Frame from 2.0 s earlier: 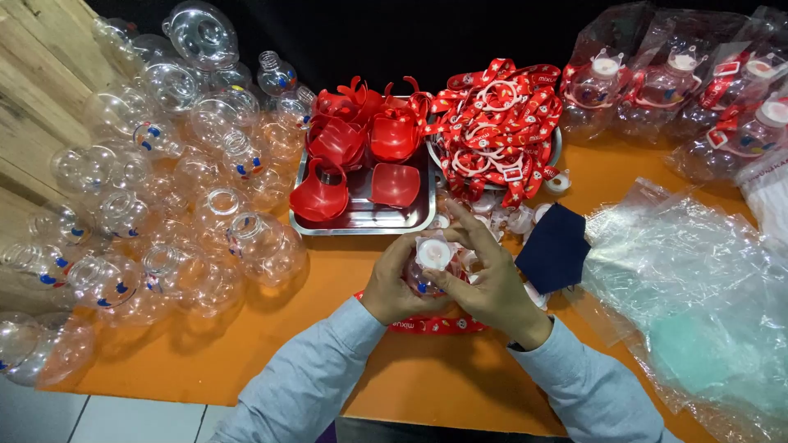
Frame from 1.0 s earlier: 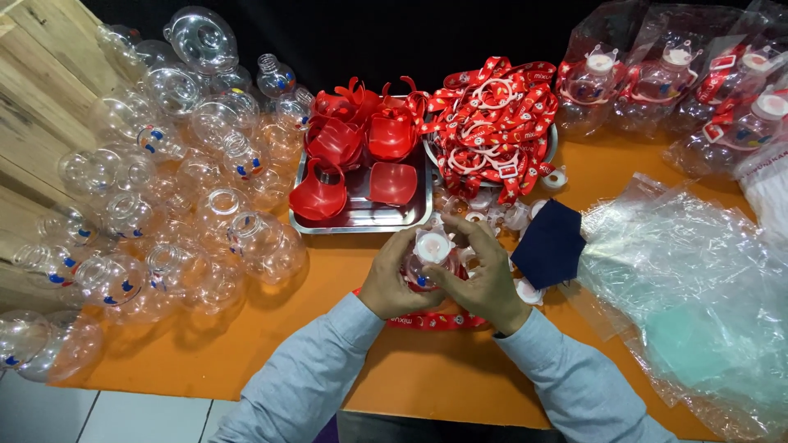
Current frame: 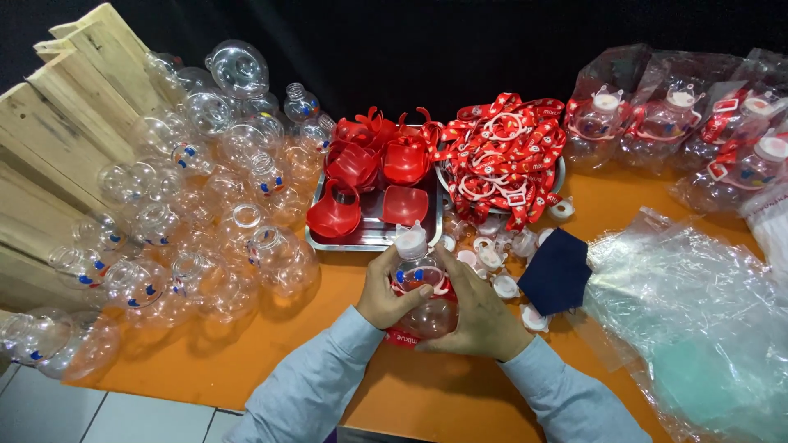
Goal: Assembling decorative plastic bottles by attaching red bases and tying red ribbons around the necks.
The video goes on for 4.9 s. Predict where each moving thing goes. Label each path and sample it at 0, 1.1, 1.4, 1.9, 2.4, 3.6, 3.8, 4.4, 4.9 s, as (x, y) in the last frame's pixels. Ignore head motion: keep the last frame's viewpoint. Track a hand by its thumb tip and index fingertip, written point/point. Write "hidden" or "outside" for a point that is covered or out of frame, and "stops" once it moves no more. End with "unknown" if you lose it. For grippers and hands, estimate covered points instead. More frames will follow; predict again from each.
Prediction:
clear bottle with red base, white cap and red lanyard: (422, 288) (426, 292) (438, 286) (433, 270) (421, 267) (431, 269) (431, 267) (428, 270) (424, 266)
left hand: (435, 289)/(429, 253) (428, 273)/(417, 226) (438, 348)/(415, 218) (418, 278)/(410, 262) (399, 259)/(405, 273) (438, 305)/(423, 267) stops
right hand: (409, 351)/(435, 245) (416, 361)/(443, 240) (459, 318)/(455, 222) (452, 278)/(444, 280) (444, 264)/(449, 288) (410, 306)/(441, 224) (415, 307)/(438, 225) (421, 308)/(444, 226) (419, 305)/(446, 226)

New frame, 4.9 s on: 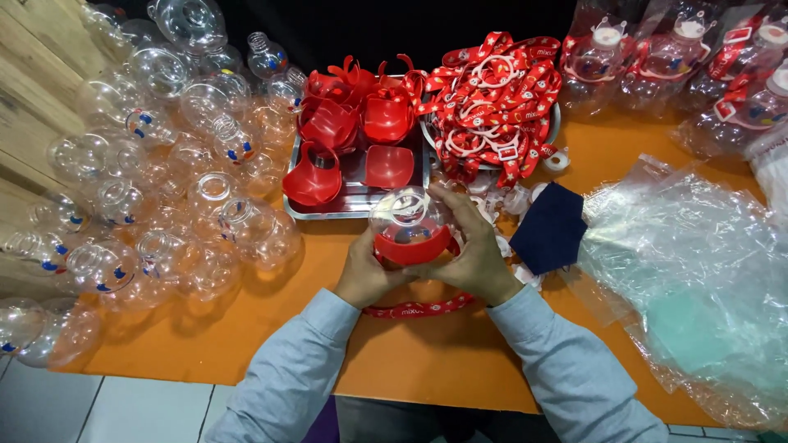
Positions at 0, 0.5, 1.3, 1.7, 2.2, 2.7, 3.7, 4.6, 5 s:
clear plastic bag: hidden hidden hidden hidden hidden (703, 293) (534, 339) (523, 319) (489, 338)
left hand: (425, 270)/(406, 228) (424, 270)/(402, 219) (368, 263)/(369, 206) (364, 260)/(366, 208) (351, 320)/(350, 281) (405, 364)/(404, 349) (469, 369)/(481, 348) (445, 344)/(444, 320) (446, 343)/(449, 330)
right hand: (404, 273)/(430, 187) (401, 277)/(432, 186) (485, 228)/(495, 190) (541, 202)/(558, 182) (601, 253)/(638, 241) (626, 266)/(624, 261) (542, 322)/(546, 315) (557, 331)/(622, 285) (525, 324)/(522, 310)

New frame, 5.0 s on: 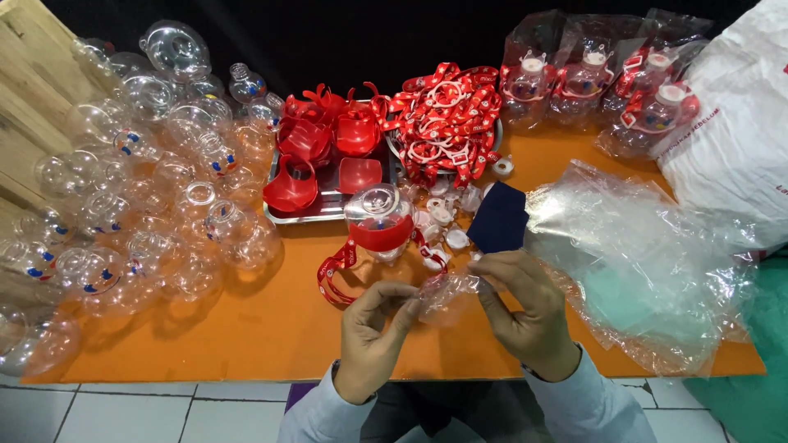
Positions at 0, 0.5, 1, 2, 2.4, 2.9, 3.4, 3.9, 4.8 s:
clear plastic bag: (449, 295) (436, 292) (438, 294) (486, 304) (493, 293) (495, 313) (485, 310) (433, 173) (444, 165)
left hand: (415, 302)/(417, 293) (371, 280)/(377, 268) (387, 286)/(394, 277) (386, 295)/(395, 293) (375, 339)/(338, 305) (405, 316)/(393, 288) (359, 269)/(359, 247) (339, 217)/(346, 206) (345, 209)/(342, 194)
right hand: (478, 281)/(474, 268) (493, 284)/(483, 267) (483, 276)/(491, 254) (581, 237)/(574, 246) (617, 252)/(597, 259) (584, 292)/(594, 273) (663, 315)/(600, 229) (430, 201)/(428, 185) (498, 150)/(409, 153)

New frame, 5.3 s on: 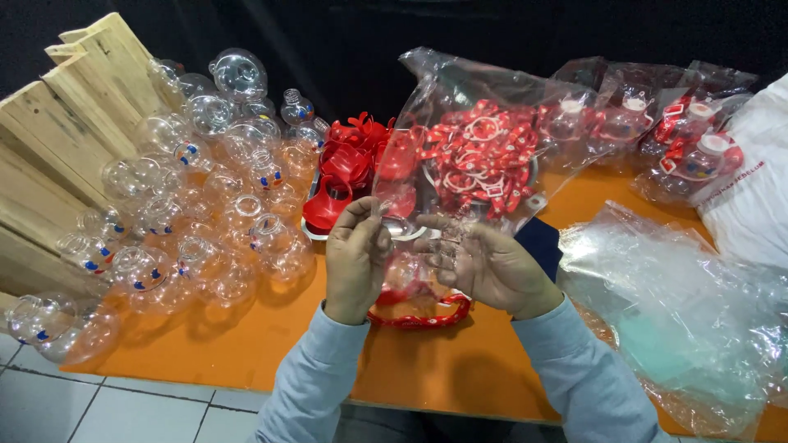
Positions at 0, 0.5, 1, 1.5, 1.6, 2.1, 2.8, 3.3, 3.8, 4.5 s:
clear bottle with red base, white cap and red lanyard: (406, 261) (392, 280) (371, 279) (386, 258) (392, 251) (418, 240) stops
clear plastic bag: (480, 148) (459, 216) (436, 196) (424, 190) (434, 170) (434, 153) (393, 148) (426, 163) (401, 142) (398, 148)
left hand: (377, 217)/(374, 203) (365, 229)/(364, 218) (322, 230)/(317, 218) (348, 248)/(341, 240) (358, 245)/(352, 237) (372, 241)/(368, 229) (365, 233)/(364, 227) (377, 240)/(381, 230) (376, 226)/(386, 218) (374, 224)/(380, 216)
right hand: (462, 230)/(421, 217) (394, 300)/(389, 236) (363, 319)/(372, 246) (388, 300)/(399, 223) (398, 290)/(408, 218) (413, 275)/(425, 210) (450, 236)/(451, 201) (471, 223)/(447, 208) (443, 209)/(436, 193) (441, 215)/(436, 198)

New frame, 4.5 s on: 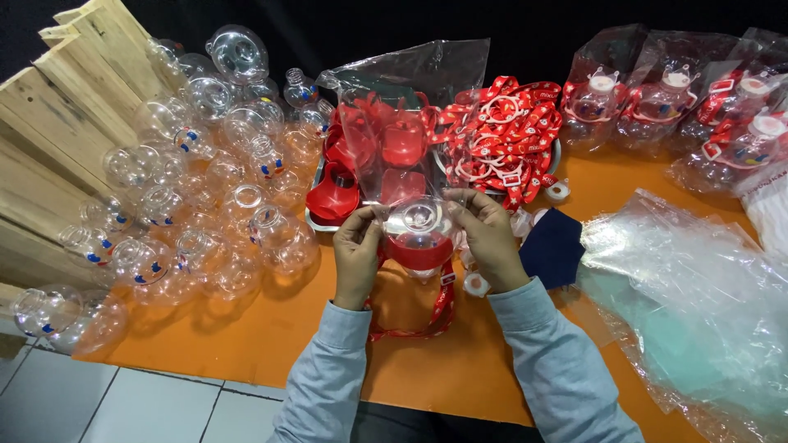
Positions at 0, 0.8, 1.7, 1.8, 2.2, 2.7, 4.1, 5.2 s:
clear plastic bag: (404, 135) (388, 141) (376, 160) (381, 155) (410, 148) (407, 141) (392, 163) (422, 183)
left hand: (378, 218)/(384, 209) (389, 223)/(393, 214) (426, 279)/(387, 197) (430, 279)/(395, 193) (435, 269)/(398, 184) (434, 263)/(393, 183) (441, 262)/(383, 185) (434, 266)/(386, 190)
right hand: (450, 209)/(445, 191) (476, 214)/(454, 192) (428, 265)/(446, 201) (430, 264)/(447, 202) (438, 259)/(462, 193) (451, 247)/(453, 199) (455, 234)/(446, 199) (449, 230)/(447, 234)

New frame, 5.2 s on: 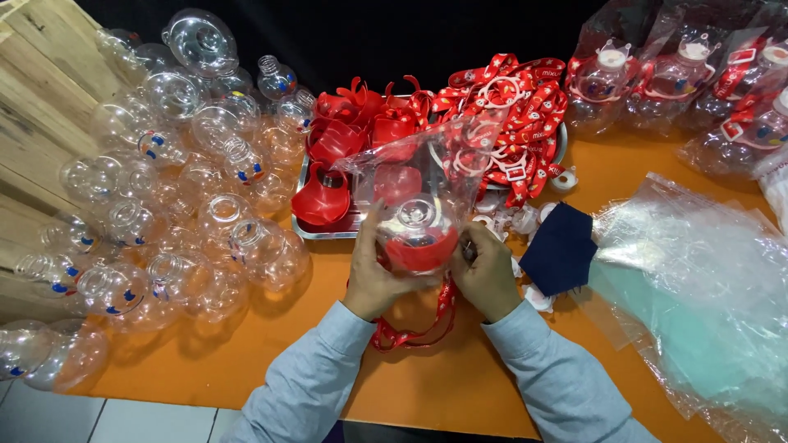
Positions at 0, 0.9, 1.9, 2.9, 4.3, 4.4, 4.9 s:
clear plastic bag: (421, 187) (425, 208) (431, 200) (431, 226) (429, 235) (428, 236) (425, 242)
left hand: (439, 282)/(381, 198) (385, 248)/(389, 223) (387, 250)/(387, 227) (396, 255)/(387, 249) (397, 263)/(394, 266) (394, 267)/(394, 269) (399, 269)/(397, 272)
right hand: (453, 237)/(451, 242) (456, 233)/(450, 222) (468, 238)/(462, 241) (460, 261)/(468, 262) (460, 257)/(459, 259) (458, 258)/(458, 260) (452, 269)/(461, 280)

